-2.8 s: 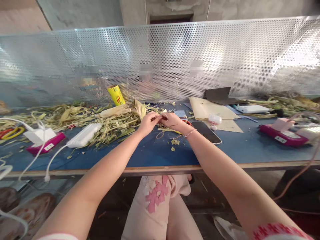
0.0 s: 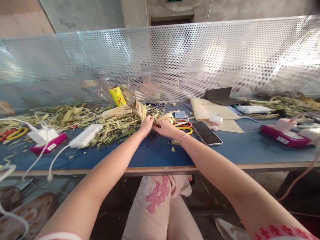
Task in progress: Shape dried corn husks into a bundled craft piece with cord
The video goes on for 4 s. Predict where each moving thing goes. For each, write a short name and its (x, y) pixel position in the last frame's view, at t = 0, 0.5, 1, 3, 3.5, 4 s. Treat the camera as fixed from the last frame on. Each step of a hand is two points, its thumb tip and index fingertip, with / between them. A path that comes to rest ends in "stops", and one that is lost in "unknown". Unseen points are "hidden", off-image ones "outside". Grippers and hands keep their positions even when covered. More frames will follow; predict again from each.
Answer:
dried corn husk bundle tied with cord: (158, 121) (158, 120) (159, 118) (147, 108) (144, 107) (140, 106)
scissors with yellow and red handles: (183, 127) (183, 127) (183, 127) (178, 130) (168, 113) (161, 118)
right hand: (154, 127)/(157, 130) (156, 123)/(157, 129) (155, 125)/(157, 129) (183, 131)/(180, 128) (164, 118)/(169, 123) (162, 120)/(164, 123)

